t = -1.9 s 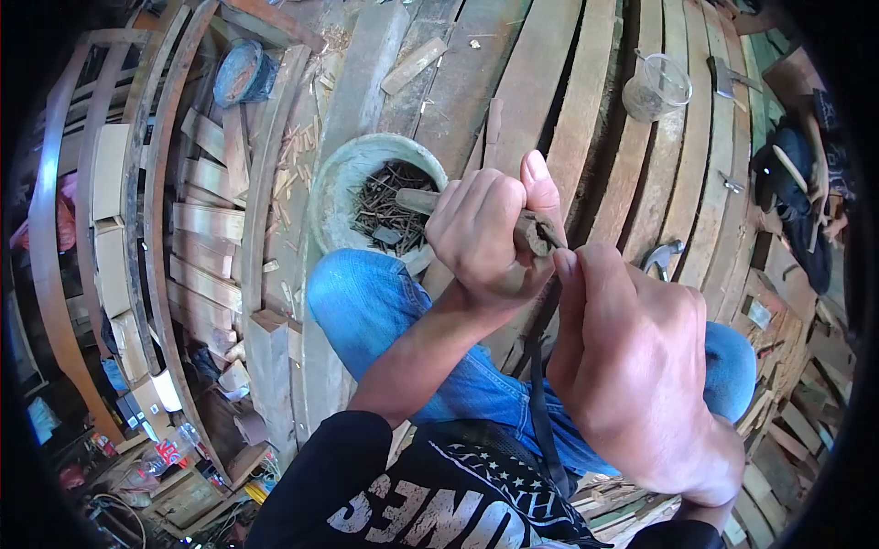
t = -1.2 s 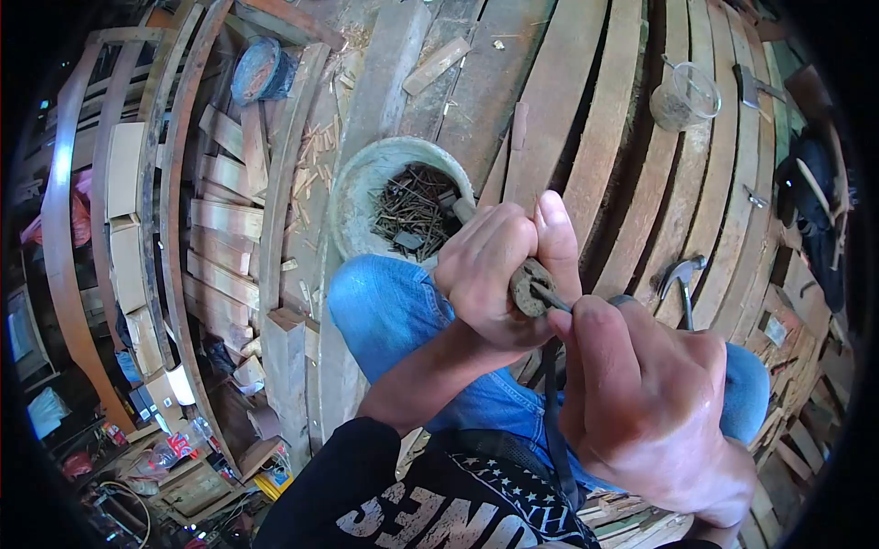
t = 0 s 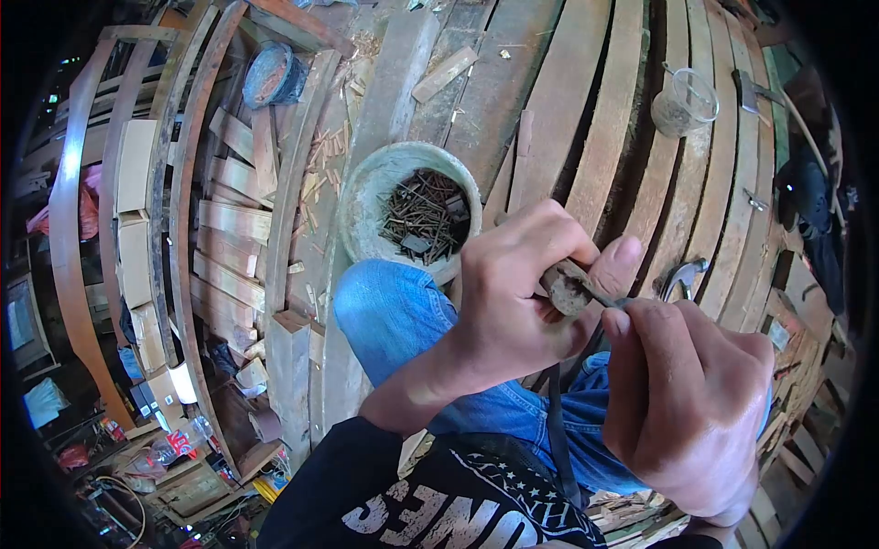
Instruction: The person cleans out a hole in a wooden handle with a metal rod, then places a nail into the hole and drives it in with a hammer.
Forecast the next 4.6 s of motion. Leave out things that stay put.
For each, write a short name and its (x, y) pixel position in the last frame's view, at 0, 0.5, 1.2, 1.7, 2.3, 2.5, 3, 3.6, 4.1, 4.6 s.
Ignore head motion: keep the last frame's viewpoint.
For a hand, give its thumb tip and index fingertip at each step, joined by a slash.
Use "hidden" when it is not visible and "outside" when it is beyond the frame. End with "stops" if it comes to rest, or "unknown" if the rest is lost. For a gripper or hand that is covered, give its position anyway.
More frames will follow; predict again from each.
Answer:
round wooden handle: (563, 285) (559, 295) (561, 294) (554, 335) (554, 328) (556, 320) (569, 290) (553, 322) (556, 301) (562, 277)
thin metal rod: (604, 301) (593, 319) (586, 303) (582, 337) (601, 330) (596, 326) (601, 295) (584, 321) (593, 299) (588, 276)
left hand: (643, 259)/(570, 273) (617, 242)/(555, 288) (597, 231)/(550, 290) (622, 327)/(546, 316) (611, 308)/(552, 330) (611, 283)/(548, 317) (604, 239)/(560, 281) (604, 304)/(549, 316) (601, 297)/(544, 303) (598, 231)/(550, 268)
right hand: (631, 328)/(638, 333) (618, 341)/(624, 351) (604, 331)/(608, 337) (617, 354)/(621, 351) (628, 346)/(644, 334) (626, 340)/(634, 346) (624, 321)/(629, 343) (627, 341)/(635, 336) (633, 317)/(648, 333) (616, 298)/(634, 331)

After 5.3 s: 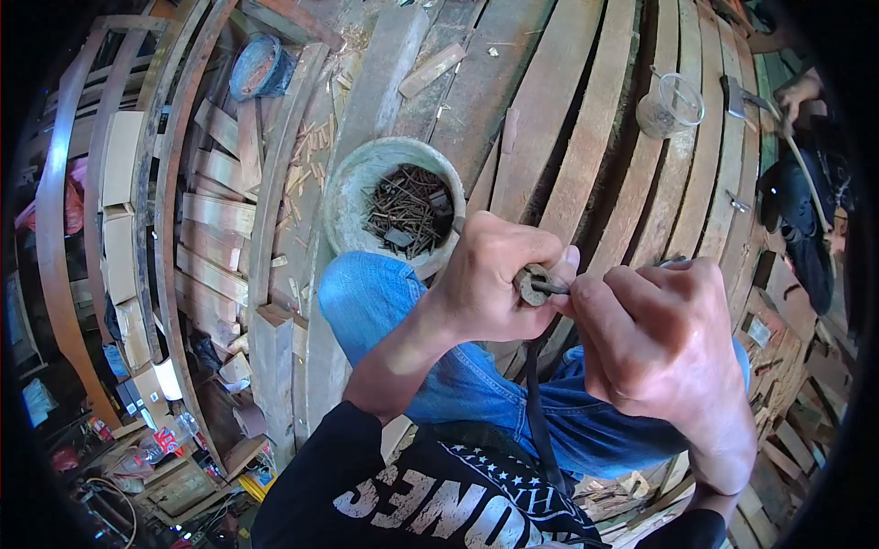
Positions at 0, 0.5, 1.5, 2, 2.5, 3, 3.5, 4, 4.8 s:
round wooden handle: (530, 285) (540, 277) (535, 295) (539, 285) (535, 298) (552, 280) (548, 274) (535, 282) (527, 310)
thin metal rod: (555, 288) (566, 280) (580, 296) (572, 290) (565, 305) (579, 288) (573, 279) (562, 289) (554, 318)
left hand: (569, 265)/(524, 278) (588, 260)/(530, 280) (574, 326)/(547, 327) (572, 296)/(520, 290) (559, 316)/(546, 307) (588, 272)/(535, 285) (585, 274)/(533, 286) (568, 296)/(538, 293) (559, 329)/(555, 319)
right hand: (596, 311)/(601, 304) (585, 313)/(609, 318) (620, 328)/(624, 307) (602, 307)/(612, 292) (605, 329)/(616, 315) (600, 312)/(615, 311) (609, 318)/(608, 302) (602, 322)/(601, 299) (595, 340)/(590, 313)

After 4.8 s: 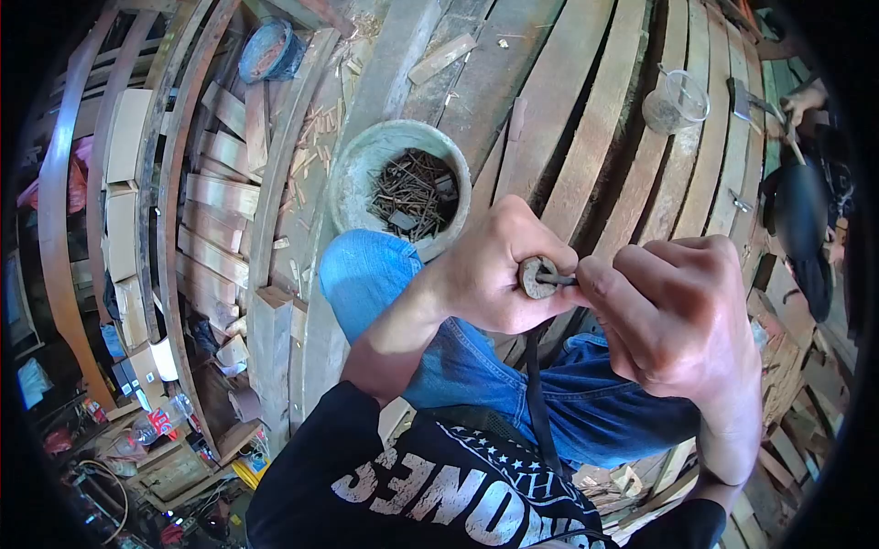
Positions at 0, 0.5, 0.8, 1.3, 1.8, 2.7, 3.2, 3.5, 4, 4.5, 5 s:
round wooden handle: (534, 277) (535, 259) (552, 246) (558, 232) (533, 268) (549, 245) (538, 267) (531, 274) (531, 281) (531, 288) (546, 257)
thin metal rod: (563, 280) (574, 261) (578, 255) (579, 238) (557, 267) (576, 247) (566, 267) (557, 278) (574, 260) (557, 293) (584, 258)
left hand: (566, 297)/(562, 287) (577, 287)/(523, 270) (593, 227)/(542, 247) (584, 189)/(544, 230) (558, 283)/(542, 277) (599, 229)/(536, 253) (567, 292)/(565, 281) (562, 315)/(554, 309) unknown
right hand: (603, 305)/(599, 273) (604, 281)/(610, 274) (601, 281)/(605, 280) (597, 269)/(599, 271) (611, 293)/(592, 254) (603, 278)/(600, 269) (614, 303)/(601, 265) (608, 311)/(595, 273) (604, 287)/(597, 257) (609, 325)/(596, 273) (611, 284)/(612, 280)

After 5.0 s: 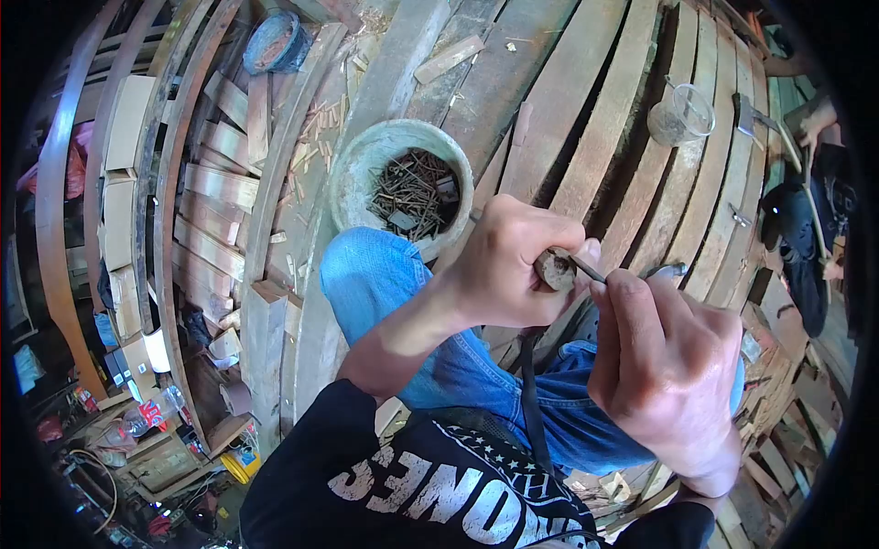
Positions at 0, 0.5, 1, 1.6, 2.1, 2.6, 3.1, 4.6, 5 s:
round wooden handle: (554, 269) (561, 245) (557, 228) (560, 229) (542, 261) (536, 264) (539, 249) (539, 262) (529, 281)
thin metal rod: (592, 273) (593, 256) (585, 247) (580, 235) (566, 264) (563, 268) (572, 260) (565, 265) (557, 288)
left hand: (596, 257)/(543, 269) (592, 204)/(545, 242) (570, 197)/(559, 215) (570, 188)/(540, 223) (577, 254)/(532, 260) (572, 290)/(552, 286) (579, 275)/(527, 261) (563, 289)/(559, 289) (560, 327)/(551, 327)
right hand: (617, 299)/(619, 296) (611, 289)/(614, 291) (605, 271)/(611, 292) (600, 259)/(606, 278) (603, 304)/(606, 259) (602, 305)/(603, 266) (599, 279)/(601, 275) (604, 302)/(608, 260) (590, 325)/(593, 281)

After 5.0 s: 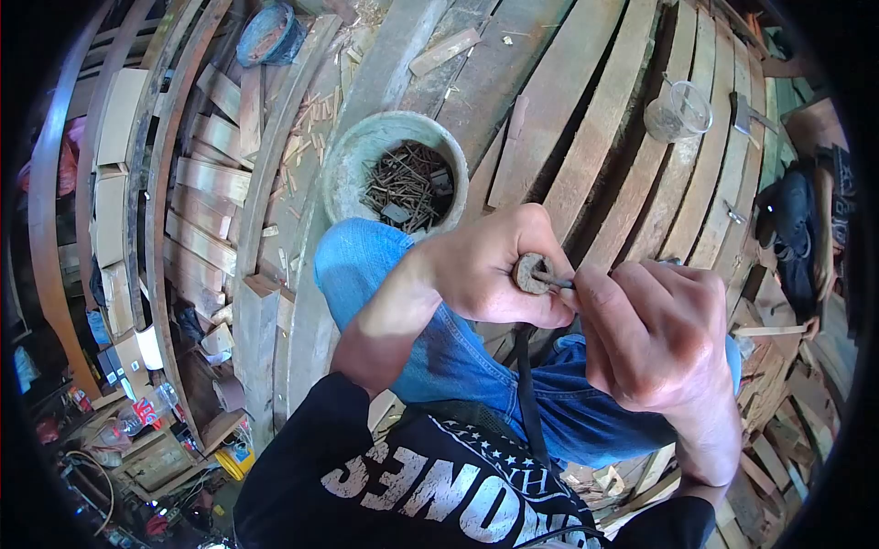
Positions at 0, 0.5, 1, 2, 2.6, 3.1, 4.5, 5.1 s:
round wooden handle: (530, 274) (551, 263) (521, 322) (554, 278) (529, 302) (538, 282) (551, 233) (539, 275)
thin metal rod: (559, 281) (580, 267) (550, 326) (581, 281) (569, 305) (575, 285) (581, 242) (567, 282)
left hand: (561, 321)/(552, 321) (570, 287)/(559, 288) (535, 382)/(506, 353) (592, 274)/(551, 278) (554, 354)/(522, 340) (561, 333)/(554, 327) (595, 214)/(530, 236) (568, 325)/(549, 320)
right hand: (592, 319)/(596, 274) (609, 287)/(613, 289) (587, 347)/(605, 330) (608, 312)/(622, 305) (595, 332)/(619, 328) (603, 302)/(613, 304) (601, 268)/(604, 269) (594, 300)/(606, 273)

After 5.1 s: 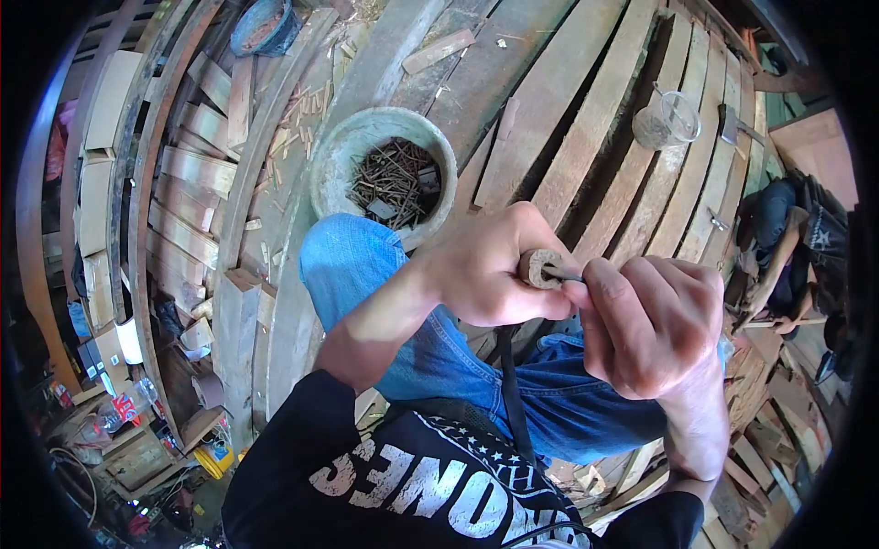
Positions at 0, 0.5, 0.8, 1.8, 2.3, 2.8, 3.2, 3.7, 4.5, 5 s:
round wooden handle: (537, 268) (526, 292) (525, 281) (547, 208) (548, 226) (534, 280) (513, 326) (551, 257) (552, 222) (552, 217)
thin metal rod: (566, 274) (551, 301) (566, 299) (585, 220) (578, 237) (563, 284) (537, 335) (589, 292) (587, 231) (582, 223)
left hand: (565, 317)/(546, 312) (518, 368)/(491, 334) (531, 356)/(533, 336) (563, 198)/(540, 205) (576, 232)/(525, 243) (545, 332)/(509, 318) (496, 387)/(478, 350) (594, 283)/(577, 256) (564, 208)/(535, 221) (563, 209)/(540, 213)
right hand: (591, 292)/(604, 265) (561, 313)/(582, 287) (541, 314)/(548, 249) (597, 244)/(606, 244) (609, 250)/(602, 237) (602, 301)/(596, 263) (564, 348)/(560, 303) (552, 294)/(580, 232) (598, 252)/(620, 286) (594, 238)/(610, 268)

